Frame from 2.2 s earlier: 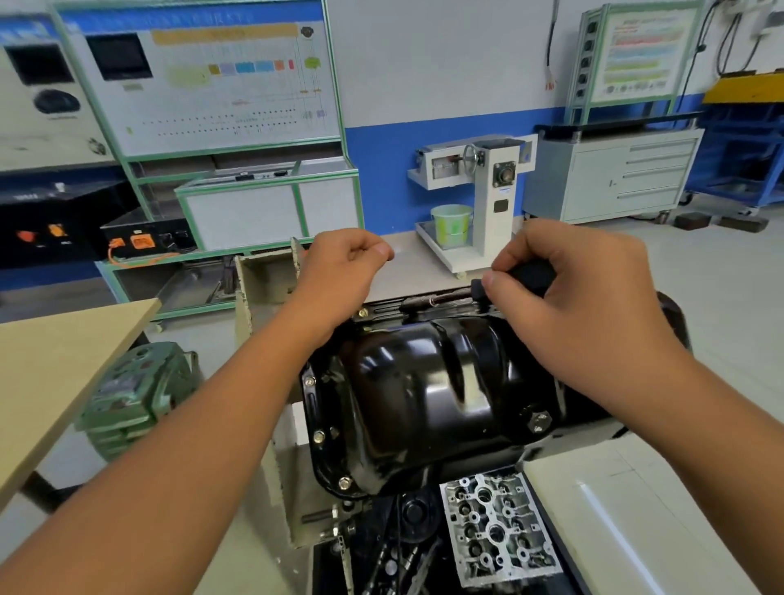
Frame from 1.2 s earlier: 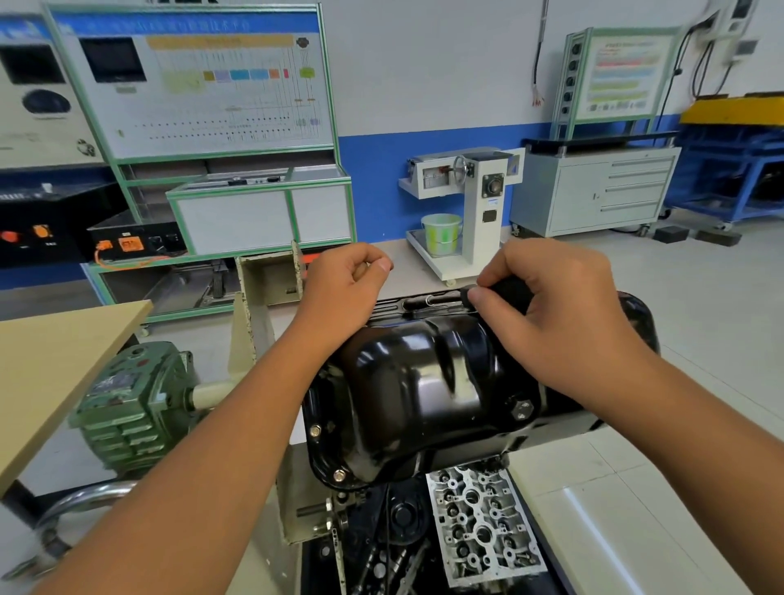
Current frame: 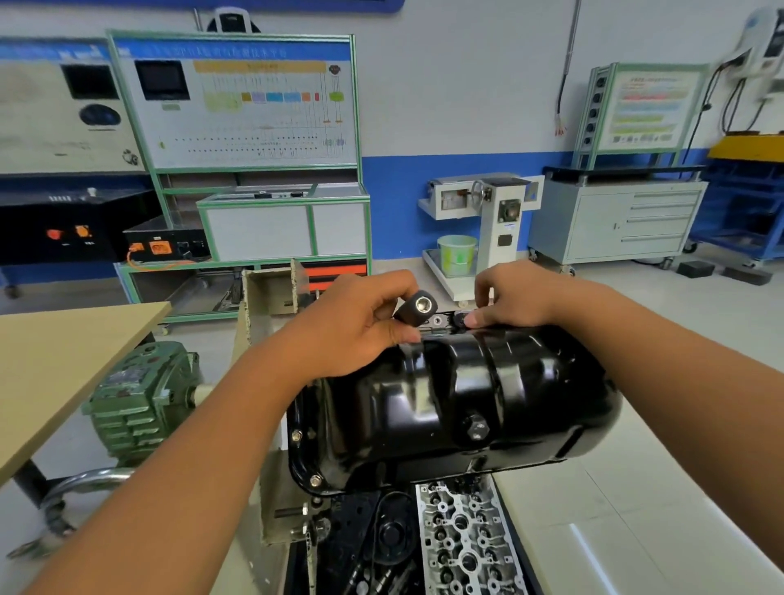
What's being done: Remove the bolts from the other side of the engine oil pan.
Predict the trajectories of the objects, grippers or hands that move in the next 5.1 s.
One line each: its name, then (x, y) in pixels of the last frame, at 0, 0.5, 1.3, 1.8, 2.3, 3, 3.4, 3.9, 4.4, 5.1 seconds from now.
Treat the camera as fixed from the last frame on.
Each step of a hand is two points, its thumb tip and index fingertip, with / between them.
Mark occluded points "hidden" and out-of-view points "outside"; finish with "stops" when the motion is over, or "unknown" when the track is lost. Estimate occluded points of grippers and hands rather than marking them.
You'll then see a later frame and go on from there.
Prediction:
black-handled socket driver: (415, 309) (416, 312) (406, 319) (385, 312) (398, 306) (375, 300) (402, 307) (401, 312) (423, 325) (414, 320)
red-handled ratchet wrench: (468, 319) (508, 313) (437, 324) (425, 303) (440, 266) (423, 361) (469, 381) (441, 281) (465, 319) (456, 326)
left hand: (420, 332)/(414, 315) (421, 333)/(422, 314) (426, 327)/(425, 322) (405, 317)/(418, 309) (420, 315)/(414, 289) (396, 315)/(404, 302) (410, 332)/(414, 308) (397, 321)/(393, 297) (405, 299)/(374, 321) (402, 305)/(368, 311)
right hand: (463, 320)/(483, 311) (450, 278)/(482, 326) (417, 302)/(451, 353) (371, 327)/(440, 283) (470, 245)/(444, 260) (383, 342)/(395, 342) (404, 278)/(422, 330) (400, 279)/(440, 298) (439, 315)/(447, 321) (426, 310)/(439, 314)

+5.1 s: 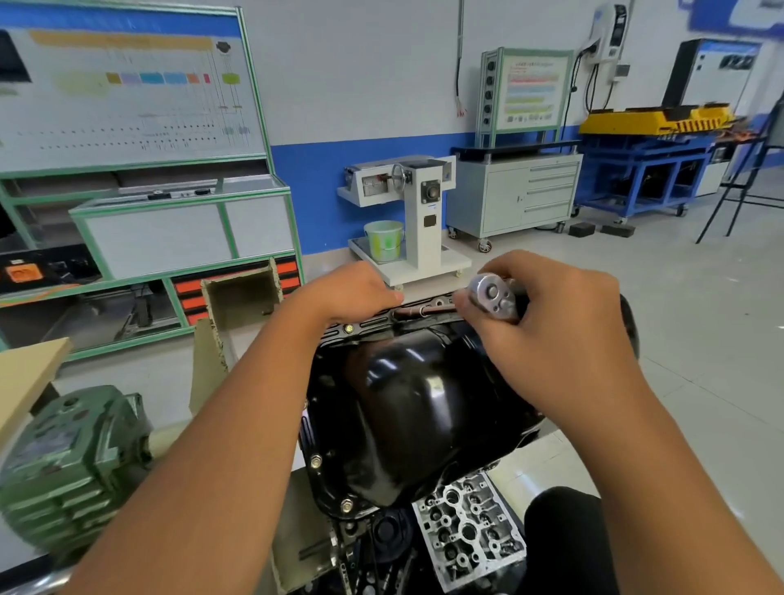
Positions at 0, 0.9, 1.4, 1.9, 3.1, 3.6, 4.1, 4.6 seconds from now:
black-handled socket driver: (453, 304) (459, 301) (471, 302) (466, 297) (514, 250) (515, 264) (485, 228) (472, 241)
red-handled ratchet wrench: (502, 303) (503, 276) (514, 283) (504, 275) (588, 300) (593, 311) (563, 264) (550, 277)
left hand: (398, 294)/(367, 305) (380, 297)/(404, 301) (381, 310)/(419, 311) (387, 308)/(420, 307) (398, 315)/(415, 316) (394, 315)/(411, 318) (404, 318)/(416, 319) (401, 319)/(411, 319)
right hand: (466, 292)/(483, 293) (451, 278)/(481, 273) (473, 281)/(496, 278) (455, 262)/(492, 257) (539, 219)/(571, 234) (542, 227)/(575, 242) (506, 200)/(521, 211) (493, 219)/(495, 228)

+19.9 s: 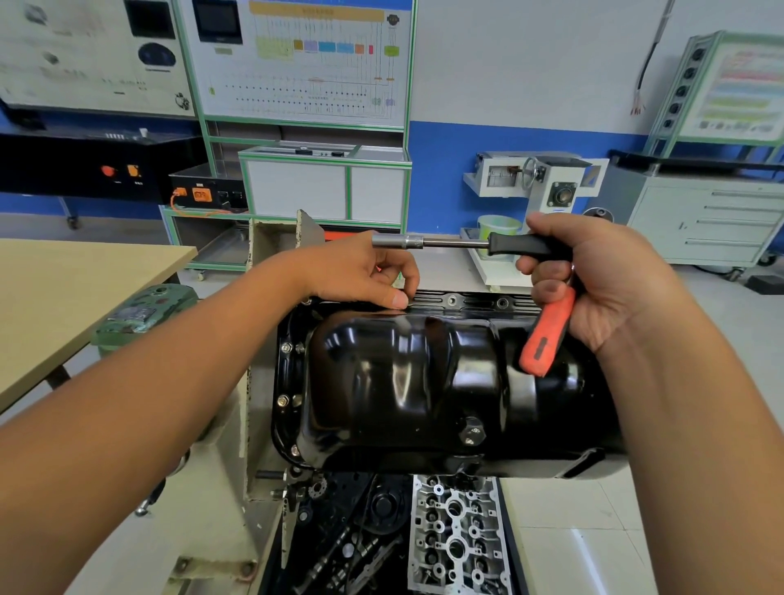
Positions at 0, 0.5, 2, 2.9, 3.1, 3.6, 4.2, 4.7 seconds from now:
black-handled socket driver: (489, 244) (488, 244) (450, 263) (371, 259) (362, 267) (377, 267) (385, 271) (366, 273)
red-handled ratchet wrench: (561, 301) (560, 301) (538, 302) (458, 311) (446, 324) (467, 329) (476, 336) (464, 331)
small brass-colored bolt: (404, 297) hidden (322, 264) hidden hidden hidden hidden hidden
left hand: (405, 300)/(407, 295) (411, 299)/(413, 296) (325, 243)/(337, 256) (304, 298)/(331, 280) (294, 302)/(336, 301) (314, 294)/(350, 283) (315, 288)/(350, 291) (316, 290)/(349, 295)
right hand: (524, 216)/(532, 225) (522, 217)/(529, 226) (479, 249)/(493, 249) (383, 220)/(410, 218) (373, 229)/(404, 228) (389, 229)/(420, 229) (401, 229)/(433, 232) (373, 229)/(406, 238)

